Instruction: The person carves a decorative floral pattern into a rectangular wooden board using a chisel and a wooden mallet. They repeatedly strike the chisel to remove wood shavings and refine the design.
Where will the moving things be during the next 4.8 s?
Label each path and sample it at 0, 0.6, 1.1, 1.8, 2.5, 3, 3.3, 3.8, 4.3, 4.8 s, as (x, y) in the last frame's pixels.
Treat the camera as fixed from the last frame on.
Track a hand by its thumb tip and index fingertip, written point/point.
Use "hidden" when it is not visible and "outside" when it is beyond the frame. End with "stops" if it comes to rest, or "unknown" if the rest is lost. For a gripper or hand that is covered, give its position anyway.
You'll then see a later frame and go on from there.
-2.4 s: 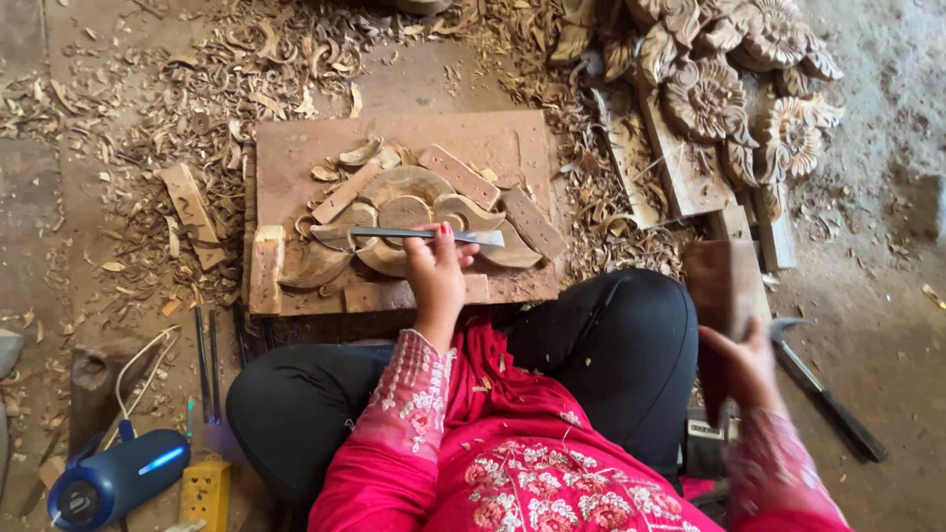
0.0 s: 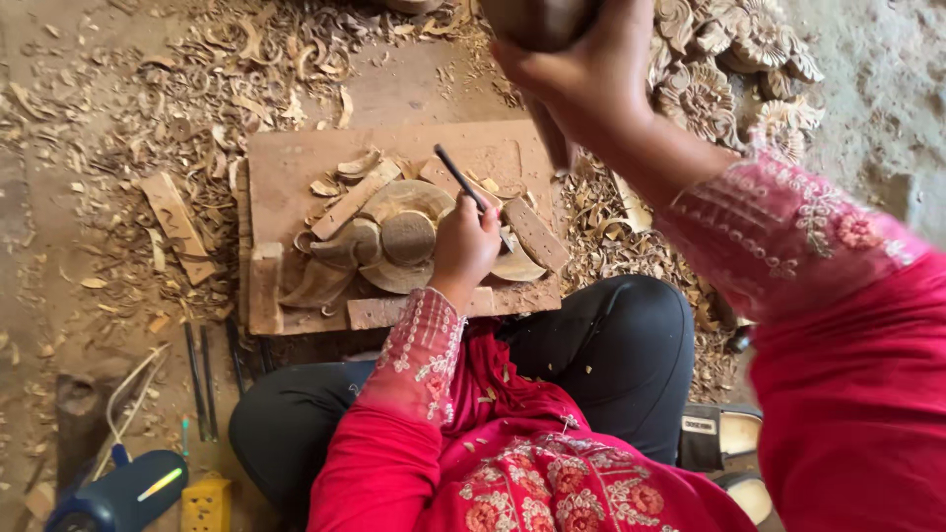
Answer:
metal chisel: (473, 195) (506, 194) (505, 192) (509, 200) (488, 194) (494, 196) (496, 200) (494, 210) (480, 219) (514, 297)
wooden mallet: hidden (572, 26) (556, 58) (534, 101) (594, 66) (565, 64) (581, 100) (499, 109) (491, 143) (481, 183)
left hand: (495, 208)/(485, 207) (514, 209)/(504, 205) (515, 210)/(503, 204) (519, 214)/(507, 209) (504, 213)/(492, 208) (508, 218)/(496, 212) (511, 219)/(501, 215) (510, 224)/(499, 222) (507, 228)/(498, 228) (528, 284)/(528, 281)

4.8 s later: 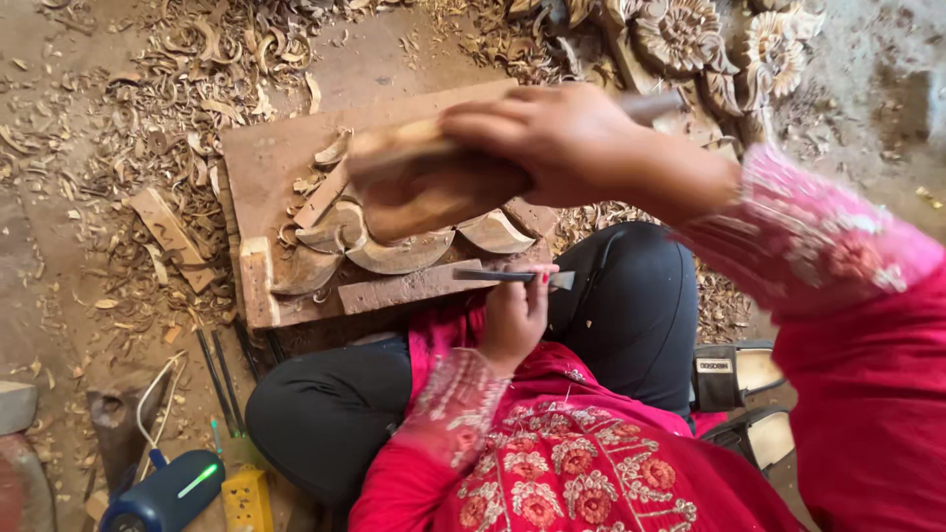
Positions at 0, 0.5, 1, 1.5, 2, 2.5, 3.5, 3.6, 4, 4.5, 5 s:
metal chisel: (513, 276) (474, 167) (517, 164) (523, 154) (537, 155) (525, 158) (495, 157) (500, 152) (543, 151) (421, 218) (430, 236)
wooden mallet: (451, 170) (661, 137) (760, 133) (761, 132) (776, 119) (672, 101) (575, 227) (562, 225) (578, 227) (564, 225) (562, 218)
left hand: (525, 261)/(525, 258) (491, 182)/(481, 179) (515, 181)/(505, 167) (520, 175)/(512, 161) (522, 178)/(521, 157) (514, 179)/(512, 157) (504, 170)/(489, 161) (505, 170)/(491, 161) (550, 154)/(540, 158) (371, 219)/(406, 221) (453, 224)/(444, 223)
right hand: (517, 179)/(451, 125) (664, 214)/(722, 111) (719, 211)/(847, 122) (722, 210)/(847, 129) (708, 171)/(854, 95) (673, 149)/(730, 63) (606, 287)/(611, 198) (599, 295)/(595, 203) (610, 292)/(613, 196) (595, 291)/(604, 195) (593, 285)/(602, 188)

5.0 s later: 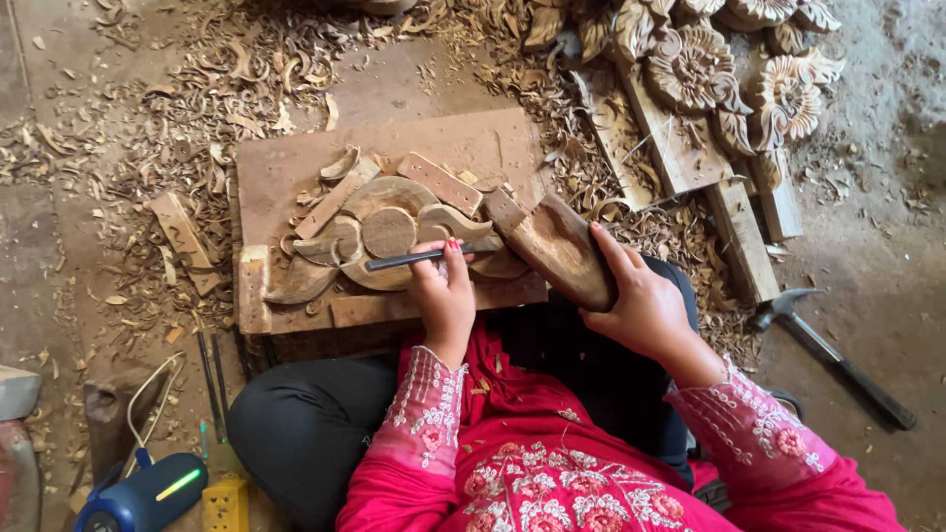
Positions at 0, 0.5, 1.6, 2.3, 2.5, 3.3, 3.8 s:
metal chisel: (432, 256) (449, 257) hidden hidden (400, 221) (540, 189) (545, 188)
wooden mallet: (559, 248) (581, 190) (547, 165) (510, 172) (595, 144) (741, 156) (793, 172)
left hand: (453, 246)/(446, 244) (469, 244)/(460, 245) (486, 231)/(481, 225) (468, 237)/(467, 242) (435, 218)/(435, 218) (525, 196)/(514, 192) (524, 205)/(522, 194)
right hand: (585, 317)/(599, 222) (598, 274)/(640, 167) (580, 196)/(529, 170) (569, 223)/(558, 153) (618, 225)/(668, 114) (711, 235)/(843, 150) (706, 217)/(817, 146)

